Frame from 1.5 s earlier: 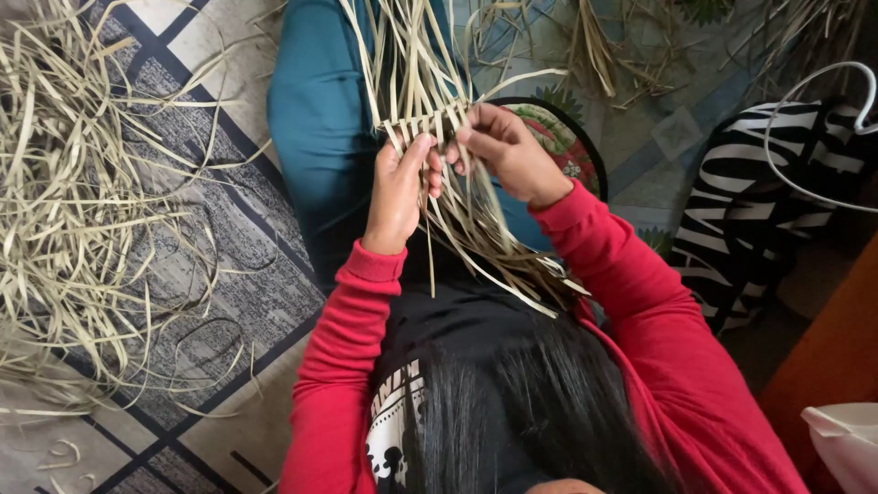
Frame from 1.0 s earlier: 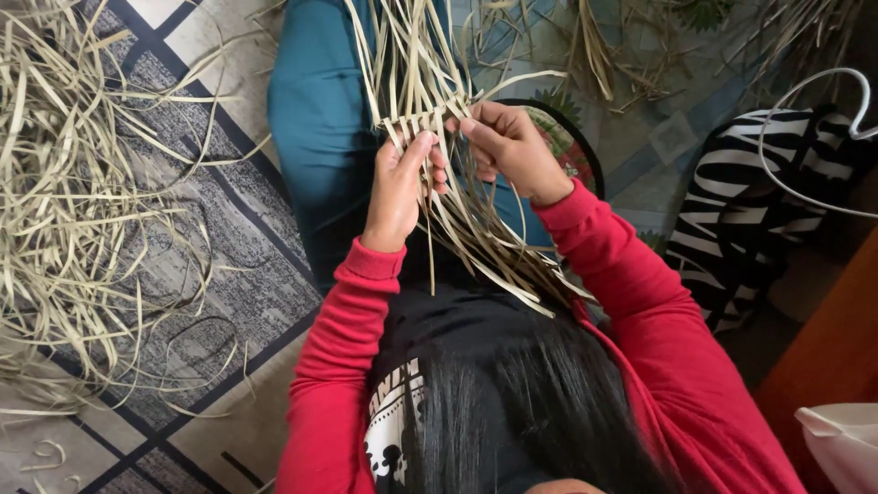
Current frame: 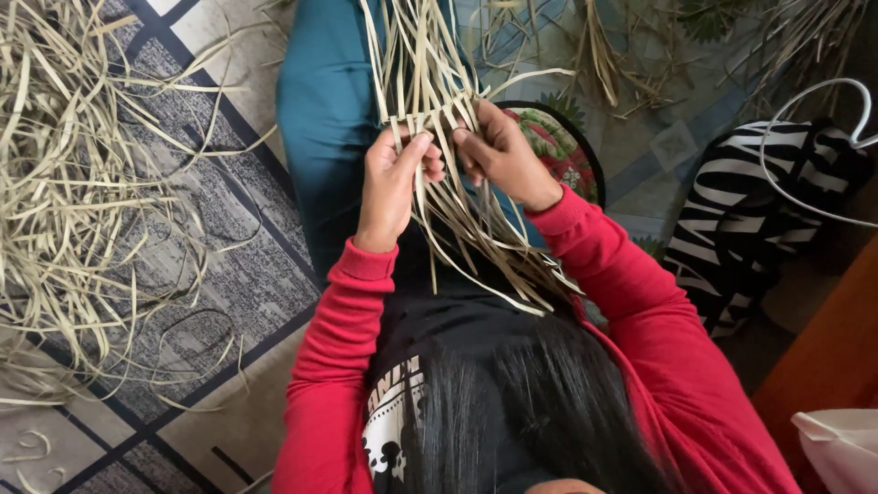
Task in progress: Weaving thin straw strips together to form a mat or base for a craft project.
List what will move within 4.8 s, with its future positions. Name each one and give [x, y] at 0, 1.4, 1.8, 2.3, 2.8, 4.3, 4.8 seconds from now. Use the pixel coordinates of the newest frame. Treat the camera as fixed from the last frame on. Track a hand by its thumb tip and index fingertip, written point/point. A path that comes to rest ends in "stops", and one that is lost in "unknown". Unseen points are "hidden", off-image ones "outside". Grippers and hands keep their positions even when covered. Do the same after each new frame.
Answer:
partly woven straw strips: [431, 121] [435, 122] [425, 130] [428, 135] [430, 125] [440, 128] [451, 129]
left hand: [424, 135]/[428, 136] [414, 109]/[408, 109] [361, 127]/[358, 158] [422, 126]/[405, 119] [414, 123]/[395, 94] [408, 120]/[405, 118] [419, 135]/[424, 125]
right hand: [459, 131]/[460, 134] [440, 134]/[443, 119] [441, 123]/[440, 121] [445, 124]/[445, 120] [447, 118]/[436, 117] [455, 125]/[467, 116] [469, 123]/[460, 111]

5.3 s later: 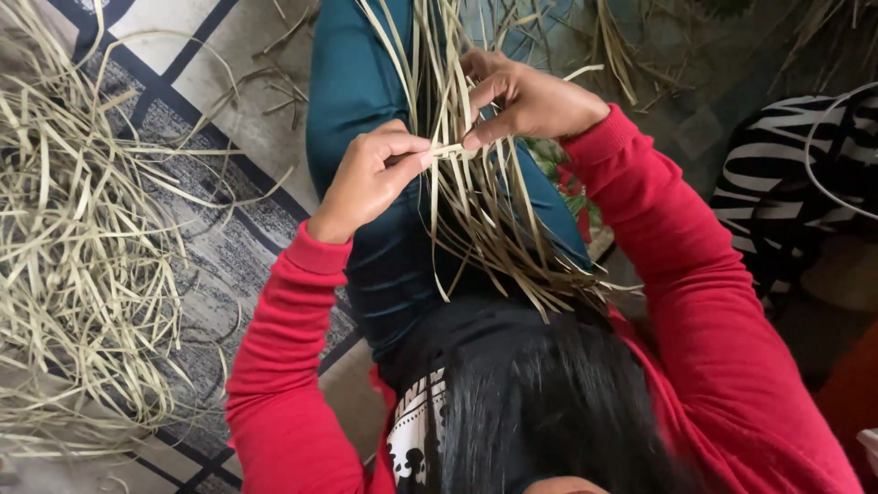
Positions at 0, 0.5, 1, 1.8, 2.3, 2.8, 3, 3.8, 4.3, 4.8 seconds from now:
partly woven straw strips: [457, 151] [463, 141] [463, 134] [469, 139] [472, 134] [477, 131] [476, 131] [469, 140] [471, 138] [464, 132]
left hand: [428, 160]/[437, 153] [427, 153]/[429, 141] [427, 138]/[427, 138] [436, 136]/[441, 137] [435, 137]/[439, 142] [435, 135]/[442, 140] [437, 137]/[442, 138] [439, 142]/[437, 136] [437, 138]/[435, 138] [436, 126]/[436, 128]
right hand: [470, 155]/[457, 137] [472, 137]/[464, 118] [468, 122]/[476, 62] [447, 120]/[452, 104] [446, 161]/[441, 158] [451, 165]/[443, 168] [454, 170]/[442, 169] [440, 109]/[441, 107] [444, 126]/[448, 116] [443, 110]/[434, 105]

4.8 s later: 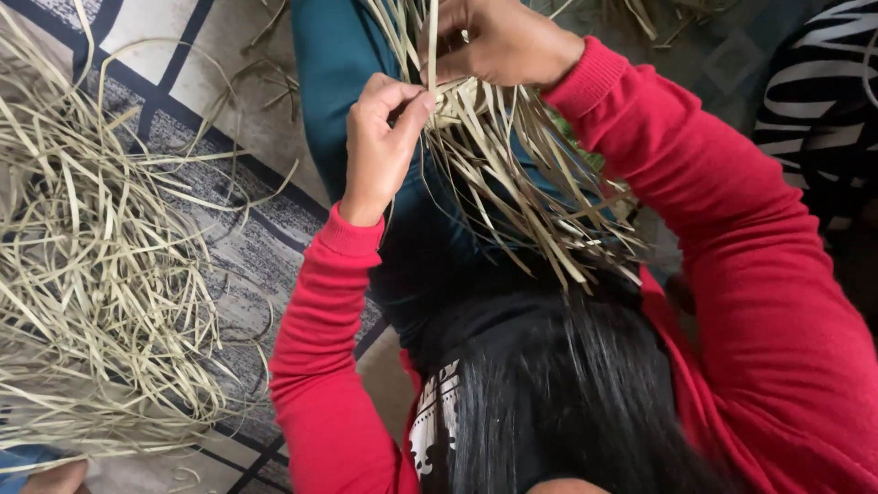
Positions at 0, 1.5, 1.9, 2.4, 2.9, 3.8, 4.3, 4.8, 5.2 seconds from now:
partly woven straw strips: [464, 99] [465, 113] [469, 113] [475, 112] [460, 121] [474, 128] stops
left hand: [429, 99]/[430, 101] [439, 114]/[432, 117] [436, 117]/[428, 123] [447, 120]/[436, 129] [435, 116]/[438, 111] [455, 132]/[450, 135] [452, 130]/[450, 128] [448, 123]/[446, 124] [457, 139]/[457, 140]
right hand: [437, 76]/[426, 73] [424, 82]/[432, 87] [439, 78]/[461, 85] [432, 96]/[424, 83] [445, 143]/[440, 129] [443, 91]/[453, 86] [448, 97]/[451, 95] [456, 119]/[471, 106] [477, 160]/[470, 152]

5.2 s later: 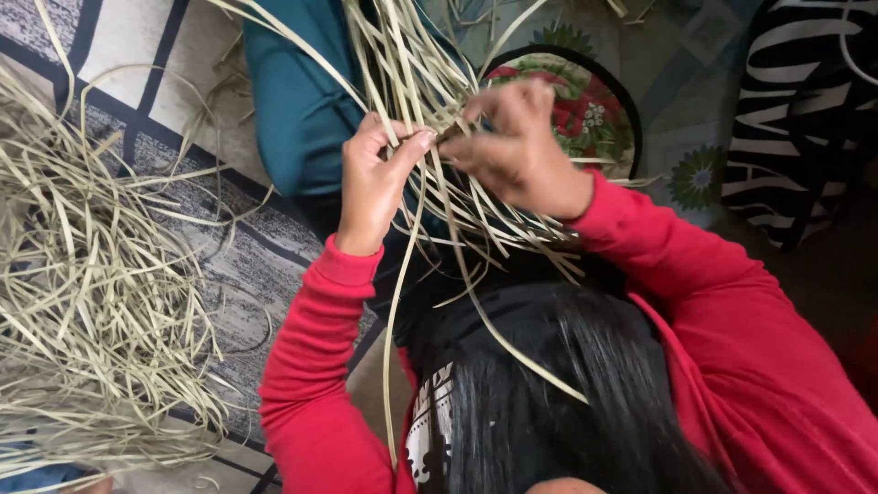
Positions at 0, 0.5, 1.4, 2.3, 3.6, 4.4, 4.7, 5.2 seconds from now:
partly woven straw strips: [444, 123] [445, 126] [420, 132] [410, 136] [414, 135] [419, 129] [424, 130] [407, 118]
left hand: [428, 138]/[429, 139] [425, 136]/[426, 133] [403, 128]/[405, 113] [382, 144]/[387, 131] [403, 162]/[386, 159] [389, 144]/[390, 136] [396, 149]/[395, 146] [381, 164]/[375, 151]
right hand: [450, 159]/[442, 151] [426, 113]/[441, 106] [380, 127]/[369, 117] [423, 124]/[419, 118] [428, 129]/[416, 124] [451, 137]/[432, 120] [448, 151]/[445, 120] [410, 150]/[396, 128]

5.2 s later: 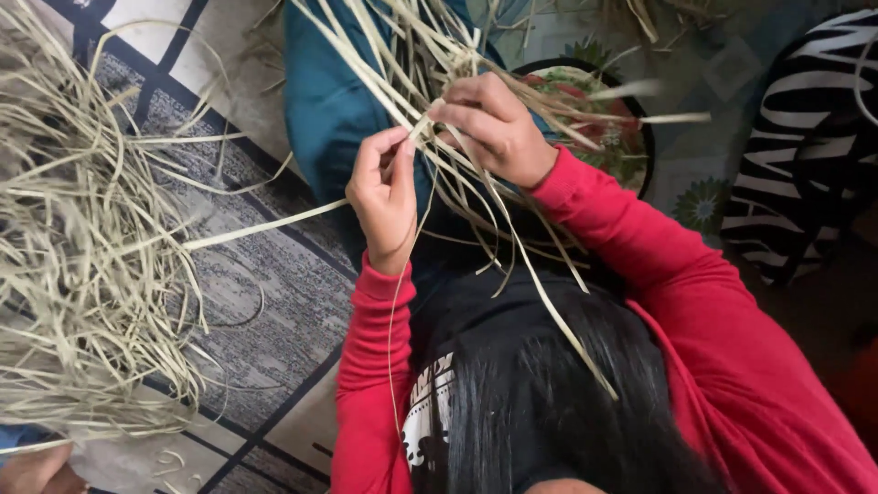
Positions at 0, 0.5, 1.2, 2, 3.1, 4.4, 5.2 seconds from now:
partly woven straw strips: [442, 104] [438, 123] [445, 127] [450, 125] [442, 126] [453, 121] [454, 132]
left hand: [410, 147]/[406, 134] [422, 141]/[422, 135] [423, 140]/[414, 130] [416, 133]/[424, 129] [423, 129]/[419, 127] [436, 128]/[431, 126] [424, 125]/[432, 117]
right hand: [440, 137]/[431, 113] [430, 123]/[440, 113] [421, 113]/[429, 101] [444, 144]/[429, 132] [412, 88]/[417, 95] [437, 81]/[432, 83] [453, 129]/[445, 124]

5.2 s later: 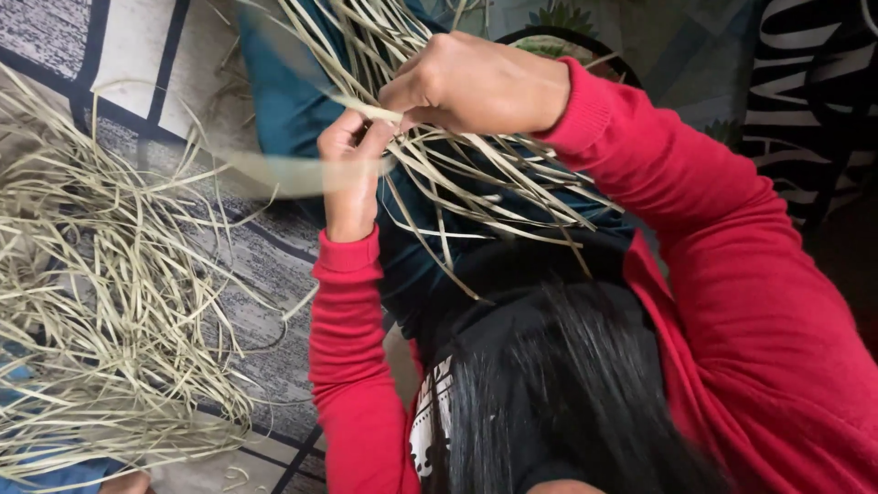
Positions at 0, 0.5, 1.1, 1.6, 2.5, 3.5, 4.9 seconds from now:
partly woven straw strips: [420, 126] [425, 116] [424, 120] [430, 114] [434, 101] [411, 144] [419, 108]
left hand: [391, 123]/[398, 113] [404, 127]/[409, 126] [407, 131]/[406, 129] [412, 125]/[417, 126] [407, 115]/[411, 118] [364, 131]/[375, 117] [370, 110]/[362, 111]
right hand: [414, 124]/[403, 122] [396, 78]/[397, 74] [409, 89]/[405, 87] [412, 84]/[426, 86] [454, 129]/[462, 116] [220, 171]/[233, 200] [436, 182]/[406, 173]

